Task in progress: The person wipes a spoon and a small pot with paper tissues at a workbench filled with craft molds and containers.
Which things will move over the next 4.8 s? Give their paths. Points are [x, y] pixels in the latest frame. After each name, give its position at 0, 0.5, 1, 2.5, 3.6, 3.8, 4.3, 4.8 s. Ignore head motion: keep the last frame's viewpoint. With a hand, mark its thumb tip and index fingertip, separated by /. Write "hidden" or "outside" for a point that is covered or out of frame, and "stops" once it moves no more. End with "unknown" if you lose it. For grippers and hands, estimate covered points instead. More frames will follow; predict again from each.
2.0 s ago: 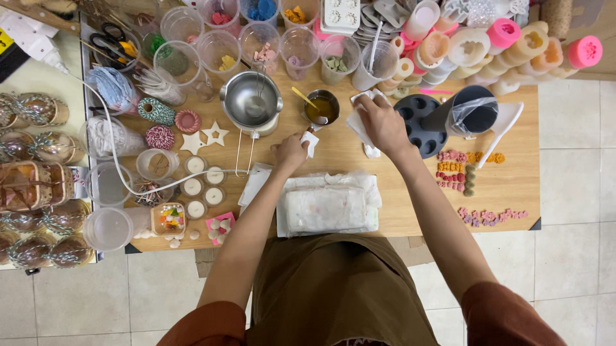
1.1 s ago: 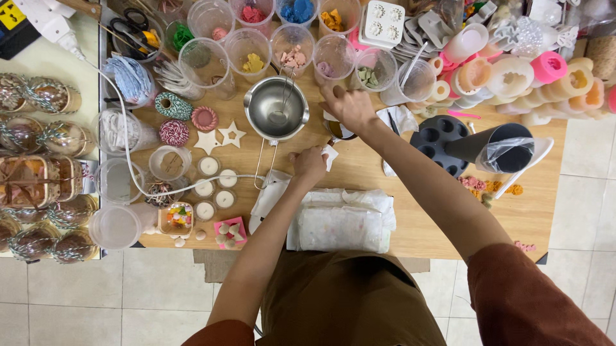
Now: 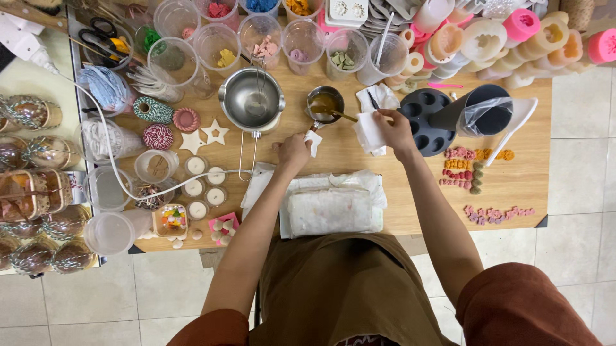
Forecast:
thin gold stirring spoon: [340, 114] [340, 114] [340, 114] [339, 106] [333, 104] [334, 105] [349, 119] [349, 119]
small folded white tissue: [313, 142] [313, 141] [313, 142] [311, 143] [310, 145] [311, 148] [308, 149] [306, 164]
larger folded white tissue: [369, 132] [364, 118] [353, 128] [351, 120] [343, 117] [346, 111] [361, 122] [391, 125]
left hand: [310, 142]/[306, 143] [310, 142]/[306, 142] [310, 142]/[306, 141] [309, 142]/[304, 146] [308, 144]/[303, 143] [309, 146]/[304, 146] [306, 151]/[301, 147] [302, 165]/[300, 160]
right hand: [377, 114]/[377, 112] [366, 106]/[373, 99] [358, 113]/[360, 113] [352, 107]/[357, 111] [348, 104]/[353, 108] [351, 104]/[356, 108] [363, 110]/[377, 99] [393, 110]/[405, 109]

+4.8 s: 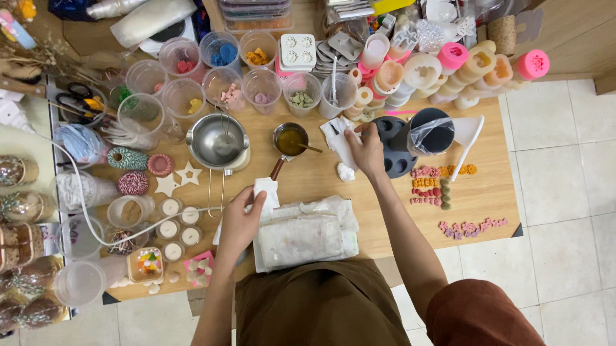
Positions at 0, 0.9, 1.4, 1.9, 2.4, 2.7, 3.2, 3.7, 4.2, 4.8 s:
white plastic spoon: [334, 80] [334, 80] [334, 80] [338, 82] [365, 84] [364, 96] [347, 123] [299, 143] [318, 135] [307, 137]
small folded white tissue: [267, 193] [286, 234] [297, 224] [295, 214] [294, 212] [297, 209] [299, 213] [316, 195] [311, 194] [307, 182]
larger folded white tissue: [347, 148] [362, 165] [354, 41] [344, 33] [401, 76] [414, 99] [408, 129] [347, 183] [338, 196] [327, 203]
left hand: [263, 194]/[262, 190] [280, 235]/[287, 227] [291, 225]/[296, 218] [289, 214]/[296, 212] [288, 212]/[294, 209] [291, 208]/[297, 206] [295, 211]/[300, 206] [312, 197]/[317, 196] [308, 192]/[307, 188] [304, 186]/[302, 182]
right hand: [346, 134]/[358, 132] [368, 156]/[369, 152] [365, 43]/[358, 23] [345, 55]/[345, 50] [391, 70]/[393, 65] [418, 76]/[424, 76] [413, 105]/[413, 105] [348, 166]/[351, 170] [339, 181]/[345, 183] [325, 187]/[332, 191]

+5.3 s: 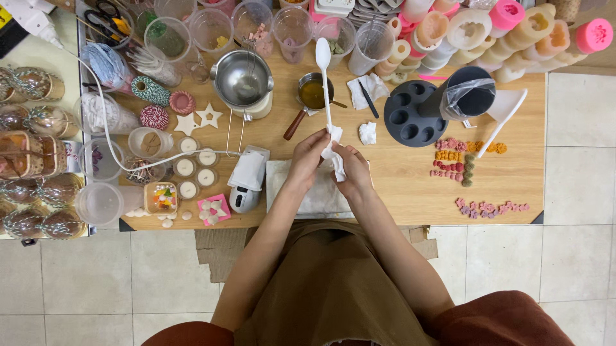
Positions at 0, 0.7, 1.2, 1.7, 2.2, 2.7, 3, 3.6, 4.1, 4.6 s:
white plastic spoon: [326, 88] [306, 92] [307, 93] [305, 94] [303, 103] [310, 97] [312, 96] [316, 100] stops
small folded white tissue: [333, 136] [302, 137] [303, 138] [301, 138] [300, 142] [306, 127] [305, 117] stops
larger folded white tissue: [336, 162] [366, 114] [340, 107] [342, 111] [355, 110] [349, 113] [340, 127] [344, 125] [342, 127] [343, 131]
left hand: [326, 137]/[331, 131] [301, 133]/[301, 131] [303, 133]/[303, 132] [301, 134]/[301, 132] [299, 131]/[302, 135] [304, 123]/[305, 130] [307, 118]/[302, 125] [308, 120]/[301, 118] stops
right hand: [335, 143]/[343, 148] [369, 112]/[377, 104] [346, 104]/[353, 100] [346, 104]/[354, 106] [357, 106]/[363, 107] [355, 109]/[361, 108] [344, 123]/[349, 121] [348, 122]/[350, 119] [347, 123]/[349, 121] [348, 128]/[350, 127]

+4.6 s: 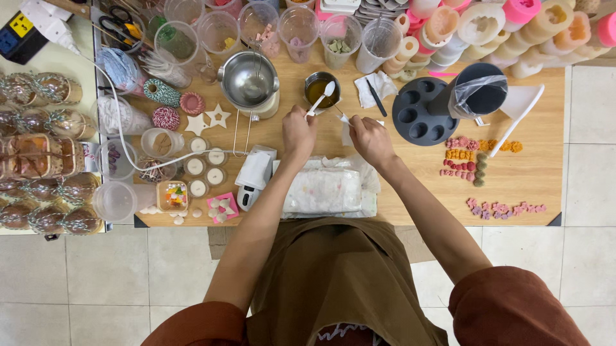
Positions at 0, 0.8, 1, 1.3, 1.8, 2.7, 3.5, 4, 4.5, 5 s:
white plastic spoon: [321, 99] [321, 96] [320, 96] [323, 93] [323, 91] [324, 88] [326, 86] [322, 87] [331, 86] [330, 81]
thin gold stirring spoon: [338, 109] [336, 109] [335, 109] [341, 102] [334, 105] [341, 100] [347, 96] [341, 102] [345, 100] [352, 93]
larger folded white tissue: [346, 131] [344, 135] [341, 136] [345, 129] [343, 134] [348, 130] [353, 125] [348, 132] [351, 127] [358, 121]
left hand: [314, 117]/[306, 117] [308, 114]/[303, 114] [307, 114]/[303, 113] [308, 115]/[304, 114] [309, 113]/[304, 112] [309, 109]/[304, 109] [307, 108]/[304, 110] [302, 109]/[303, 110] [309, 106]/[308, 108] [309, 102]/[308, 105]
right hand: [351, 128]/[353, 126] [351, 127]/[355, 126] [350, 129]/[356, 129] [352, 124]/[359, 124] [353, 126]/[359, 128] [355, 124]/[361, 126] [360, 120]/[366, 119] [359, 124]/[364, 126] [359, 121]/[364, 121] [367, 116]/[371, 114]

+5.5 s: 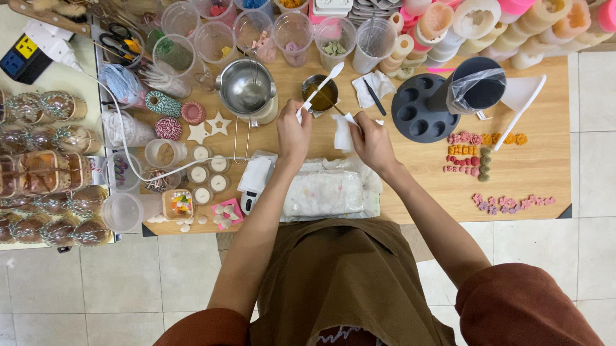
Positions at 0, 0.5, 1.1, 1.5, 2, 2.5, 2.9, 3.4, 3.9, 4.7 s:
thin gold stirring spoon: [334, 106] [336, 106] [329, 115] [325, 121] [326, 121] [326, 123] [327, 111] [328, 111] [331, 110] [327, 122]
larger folded white tissue: [344, 132] [346, 136] [343, 146] [334, 146] [334, 149] [334, 150] [340, 142] [341, 143] [341, 141] [334, 149]
right hand: [351, 125]/[356, 127] [355, 128]/[360, 131] [349, 139]/[353, 137] [343, 144]/[344, 139] stops

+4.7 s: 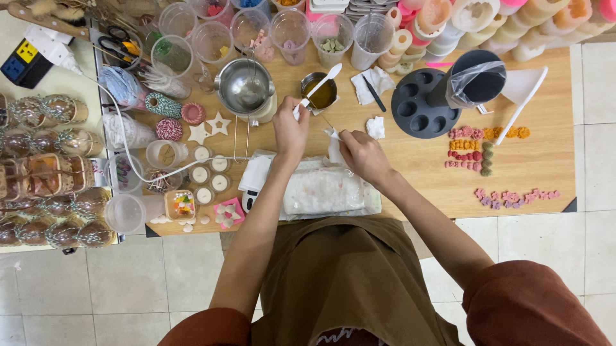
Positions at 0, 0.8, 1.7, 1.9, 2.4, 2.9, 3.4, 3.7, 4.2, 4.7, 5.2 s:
white plastic spoon: [321, 84] [314, 91] [314, 98] [316, 95] [316, 86] [316, 92] [319, 91] [321, 90] [320, 89] [323, 90] [319, 85]
thin gold stirring spoon: [326, 118] [328, 108] [335, 107] [338, 102] [325, 117] [332, 115] [330, 115] [330, 114] [336, 104] [340, 101] [334, 105]
small folded white tissue: [299, 109] [291, 115] [293, 116] [292, 117] [298, 110] [299, 113] [301, 111] [301, 110] [301, 111] [304, 114] [297, 122]
larger folded white tissue: [334, 145] [337, 134] [344, 132] [346, 127] [336, 139] [340, 137] [340, 139] [339, 139] [346, 131] [349, 129] [348, 135]
right hand: [345, 141]/[347, 136] [343, 133]/[344, 128] [349, 130]/[350, 125] [351, 124]/[354, 120] [342, 137]/[345, 135] [346, 139]/[347, 134] [349, 135]/[351, 131] [348, 133]/[350, 129] [350, 130]/[354, 127] [355, 124]/[358, 121] [354, 134]/[355, 130]

